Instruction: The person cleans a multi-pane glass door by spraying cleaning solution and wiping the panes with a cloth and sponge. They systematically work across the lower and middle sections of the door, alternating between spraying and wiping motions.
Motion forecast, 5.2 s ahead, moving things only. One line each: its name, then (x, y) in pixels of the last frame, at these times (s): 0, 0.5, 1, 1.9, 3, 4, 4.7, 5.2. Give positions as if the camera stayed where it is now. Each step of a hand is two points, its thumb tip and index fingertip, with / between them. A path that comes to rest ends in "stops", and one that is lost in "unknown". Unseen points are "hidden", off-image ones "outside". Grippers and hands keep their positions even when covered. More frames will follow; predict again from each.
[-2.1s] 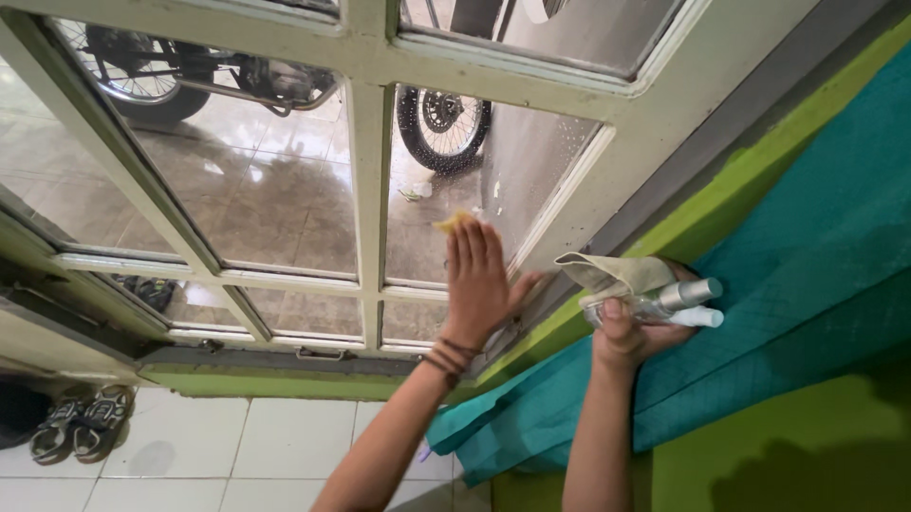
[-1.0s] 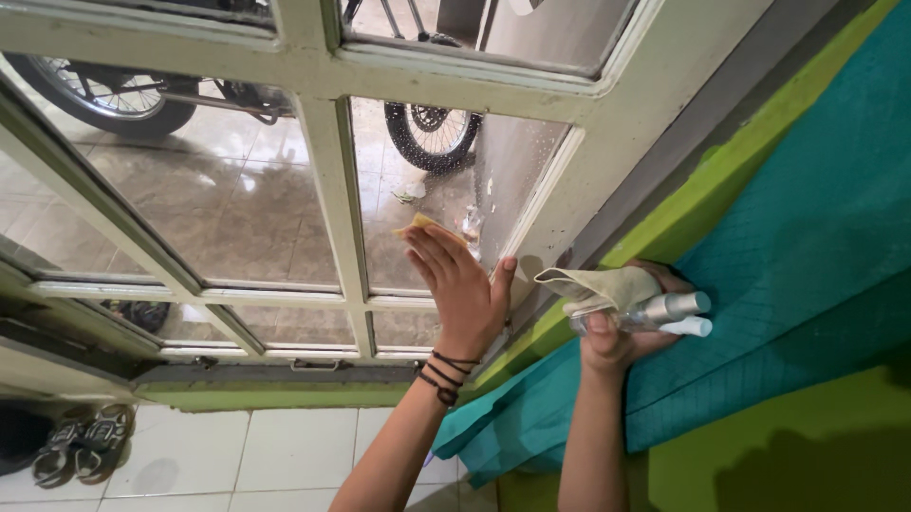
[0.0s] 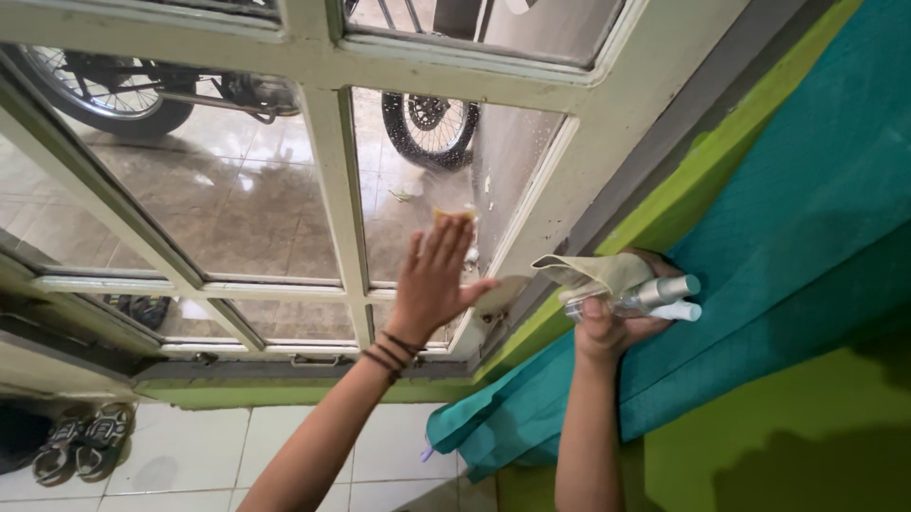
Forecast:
small yellow sponge: (454, 220) (453, 205) (478, 185) (442, 118) (382, 113) (402, 108) (381, 115) (417, 112)
left hand: (502, 283)/(466, 214) (499, 272)/(467, 199) (514, 267)/(489, 183) (543, 205)/(468, 114) (466, 193)/(387, 121) (489, 204)/(419, 125) (473, 194)/(394, 123) (496, 212)/(434, 131)

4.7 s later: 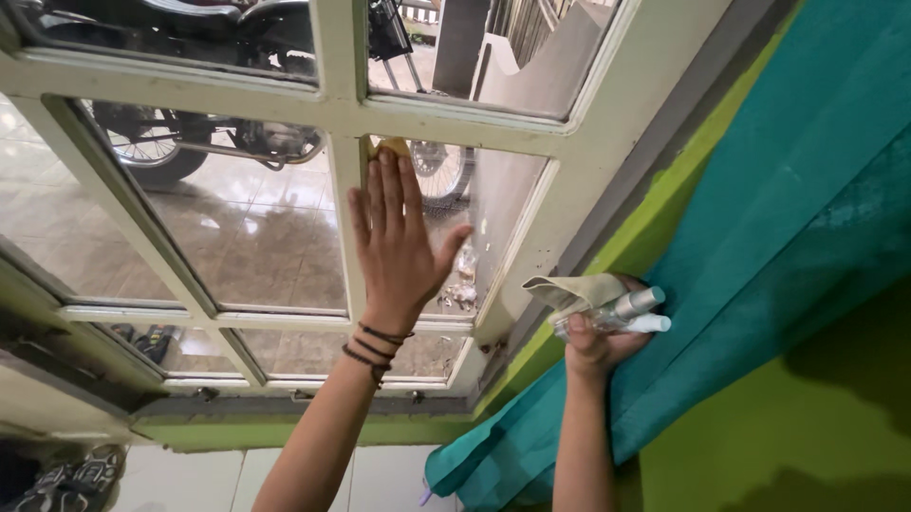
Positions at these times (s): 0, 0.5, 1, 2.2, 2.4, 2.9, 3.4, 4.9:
small yellow sponge: (389, 149) (421, 147) (500, 190) (499, 225) (391, 199) (428, 213) (460, 260) (405, 206)
left hand: (470, 220)/(400, 156) (491, 236)/(436, 164) (532, 273)/(499, 194) (515, 304)/(499, 234) (449, 262)/(398, 205) (476, 280)/(433, 224) (486, 318)/(464, 259) (457, 277)/(408, 222)
right hand: (579, 317)/(616, 282) (583, 316)/(619, 284) (589, 314)/(632, 286) (574, 290)/(619, 271) (572, 293)/(617, 271) (574, 297)/(620, 274) stops

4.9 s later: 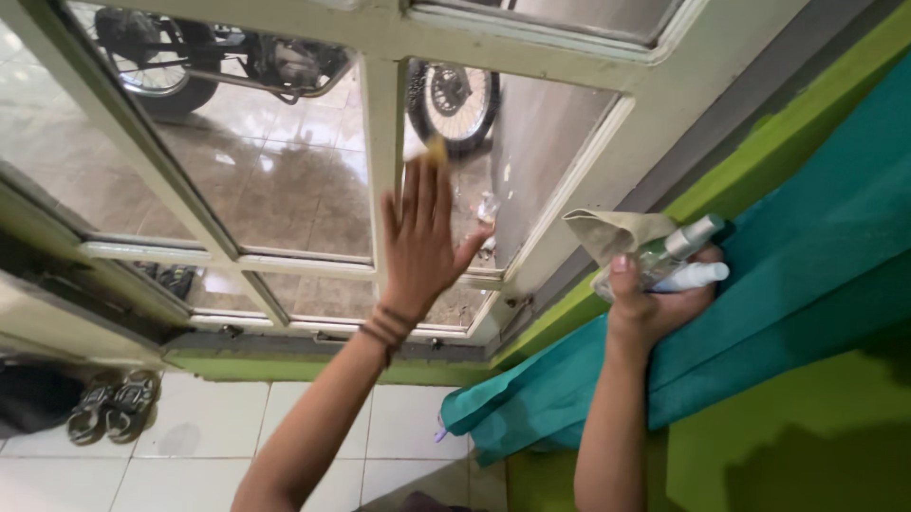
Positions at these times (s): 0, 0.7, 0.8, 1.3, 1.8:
small yellow sponge: (434, 152) (418, 202) (427, 127) (544, 119) (588, 105)
left hand: (487, 231)/(437, 169) (478, 262)/(426, 208) (497, 216)/(436, 149) (569, 224)/(541, 128) (582, 212)/(586, 127)

